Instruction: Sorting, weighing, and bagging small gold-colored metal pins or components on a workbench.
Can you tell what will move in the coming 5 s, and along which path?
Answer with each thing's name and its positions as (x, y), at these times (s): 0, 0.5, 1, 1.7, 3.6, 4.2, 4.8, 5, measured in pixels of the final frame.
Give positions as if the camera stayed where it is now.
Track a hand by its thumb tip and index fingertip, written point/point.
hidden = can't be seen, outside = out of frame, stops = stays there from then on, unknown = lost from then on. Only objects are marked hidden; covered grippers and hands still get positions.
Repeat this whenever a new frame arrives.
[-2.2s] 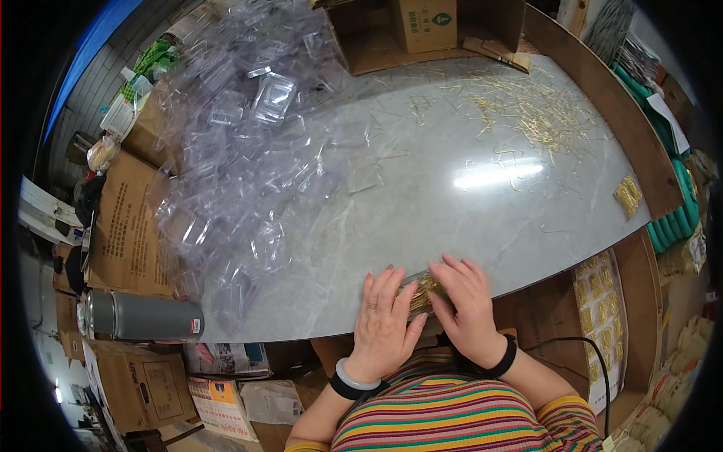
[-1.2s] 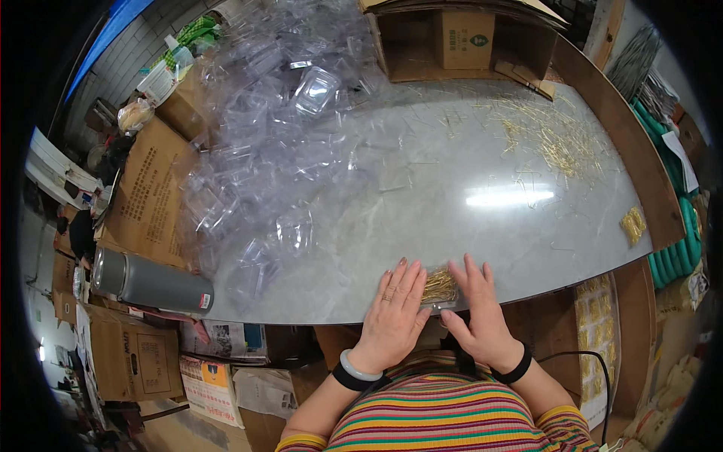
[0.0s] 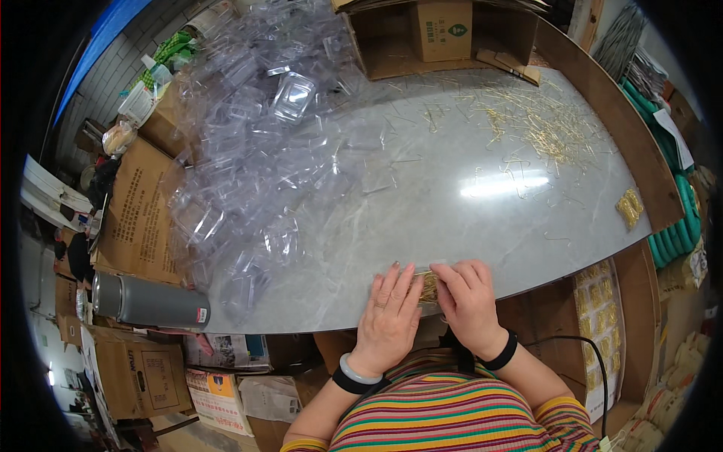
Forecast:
clear plastic tray of gold pins: (427, 286) (422, 285) (430, 283) (434, 279) (371, 235) stops
bunch of loose gold pins: hidden hidden hidden hidden (462, 204) (441, 218) (437, 226) (435, 257)
left hand: (414, 311)/(418, 275) (414, 308)/(395, 266) (428, 310)/(421, 284) (440, 322)/(439, 288) (408, 311)/(410, 289) (423, 298)/(416, 261) (445, 291)/(436, 248) (440, 285)/(435, 252)
right hand: (445, 285)/(439, 267) (453, 270)/(446, 249) (451, 303)/(458, 286) (462, 292)/(465, 258) (463, 261)/(449, 230) (459, 270)/(442, 248) (461, 255)/(444, 236) (461, 215)/(441, 203)

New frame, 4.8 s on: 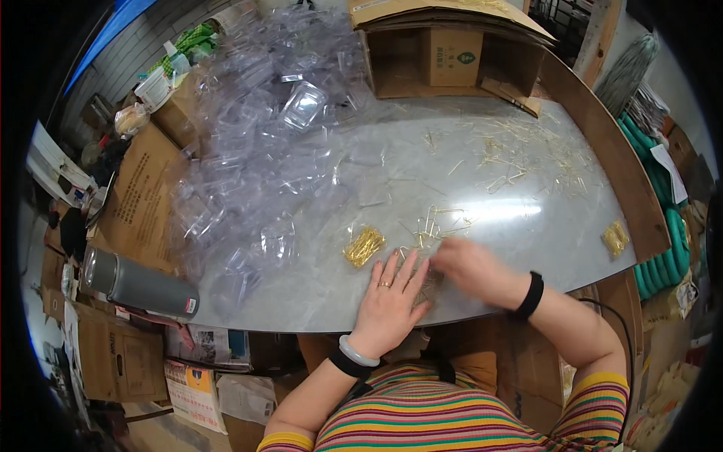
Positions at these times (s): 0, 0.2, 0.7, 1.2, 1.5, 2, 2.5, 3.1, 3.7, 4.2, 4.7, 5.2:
bunch of loose gold pins: (427, 243) (423, 272) (432, 282) (423, 282) (428, 283) (428, 296) (416, 295) (420, 293) (411, 300) (406, 305) (417, 299) (415, 302)
left hand: (429, 305)/(424, 264) (425, 299)/(422, 267) (423, 303)/(426, 269) (414, 297)/(404, 261) (413, 299)/(417, 272) (418, 310)/(425, 287) (414, 310)/(412, 279) (409, 305)/(412, 273) (404, 321)/(410, 283) (406, 325)/(409, 279) (409, 318)/(410, 284) (406, 313)/(408, 287)
right hand: (447, 272)/(432, 254) (450, 235)/(432, 222) (465, 210)/(456, 199) (446, 272)/(431, 259) (461, 263)/(460, 240) (439, 283)/(442, 256) (438, 301)/(430, 275) (429, 307)/(424, 266) (430, 307)/(425, 290) (425, 306)/(419, 287) (435, 315)/(431, 278) (429, 315)/(417, 278)

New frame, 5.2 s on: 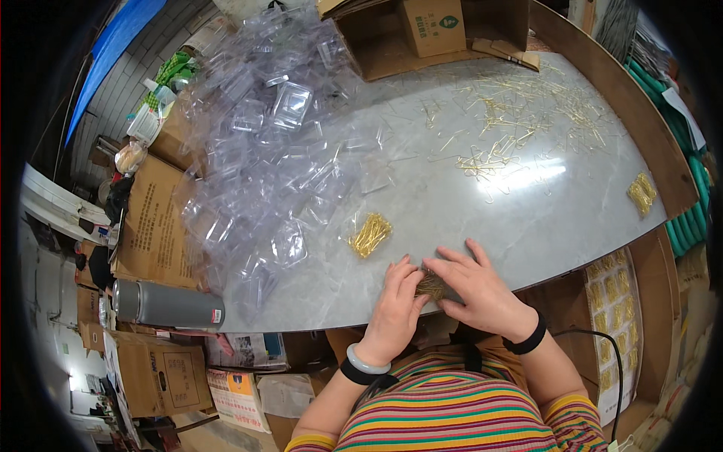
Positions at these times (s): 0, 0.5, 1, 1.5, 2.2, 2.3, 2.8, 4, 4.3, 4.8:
clear plastic tray of gold pins: (369, 234) (369, 234) (369, 234) (369, 234) (369, 234) (369, 234) (369, 234) (372, 233) (365, 256) (407, 312)
bunch of loose gold pins: (430, 286) (434, 286) (419, 291) (411, 294) (424, 285) (430, 285) (431, 281) (420, 282) stops
left hand: (424, 298)/(422, 271) (422, 298)/(429, 272) (422, 303)/(420, 274) (411, 308)/(408, 273) (418, 299)/(408, 284) (417, 300)/(406, 279) (419, 301)/(420, 261) (351, 246)/(354, 254) (351, 262)/(357, 266) (386, 317)/(392, 315)
right hand: (447, 298)/(428, 261) (451, 311)/(438, 267) (436, 297)/(423, 272) (438, 304)/(420, 285) (443, 295)/(435, 271) (447, 292)/(444, 262) (449, 295)/(437, 262) (444, 288)/(434, 272) (449, 296)/(444, 271) (422, 332)/(417, 292)

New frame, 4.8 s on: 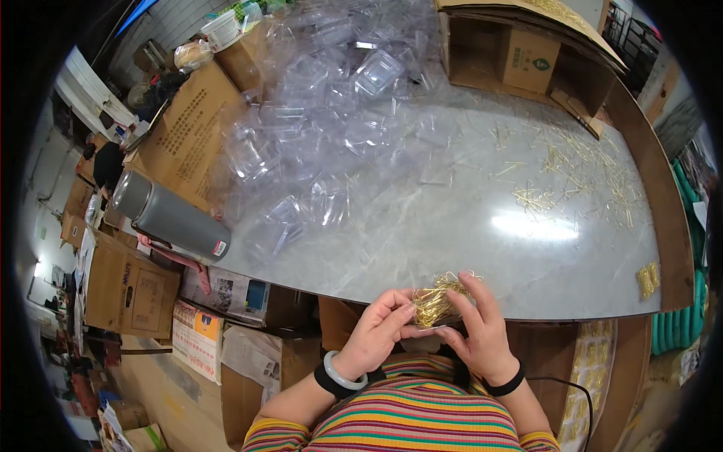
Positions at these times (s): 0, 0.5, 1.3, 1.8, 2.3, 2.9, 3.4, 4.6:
clear plastic tray of gold pins: (435, 307) (409, 343) (413, 335) (427, 304) (434, 286) (452, 289) (461, 291) (460, 290)
left hand: (408, 306)/(415, 306) (381, 330)/(397, 322) (398, 328)/(410, 317) (412, 297)/(421, 276) (444, 312)/(420, 255) (444, 311)/(447, 263) (447, 310)/(453, 274) (447, 310)/(455, 276)
right hand: (435, 331)/(447, 291) (477, 301)/(474, 278) (435, 347)/(426, 331) (440, 309)/(440, 299) (442, 296)/(443, 270) (450, 315)/(476, 275) (473, 297)/(479, 278) (478, 294)/(480, 281)

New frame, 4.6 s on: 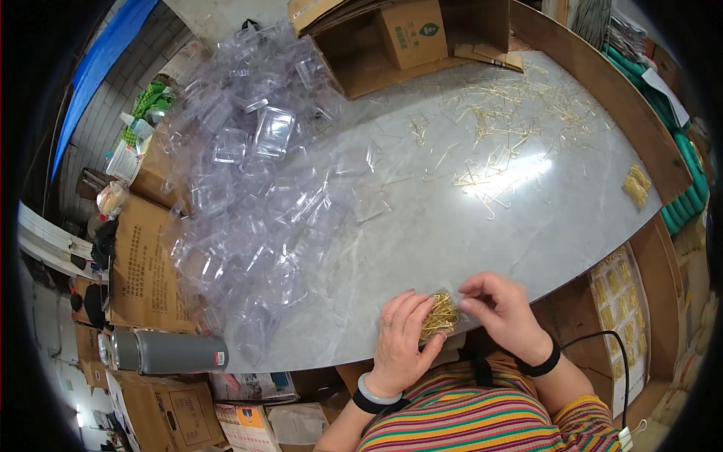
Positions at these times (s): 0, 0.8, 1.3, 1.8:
right hand: (461, 305)/(459, 292) (445, 320)/(444, 295) (447, 325)/(443, 296) (434, 337)/(431, 289)

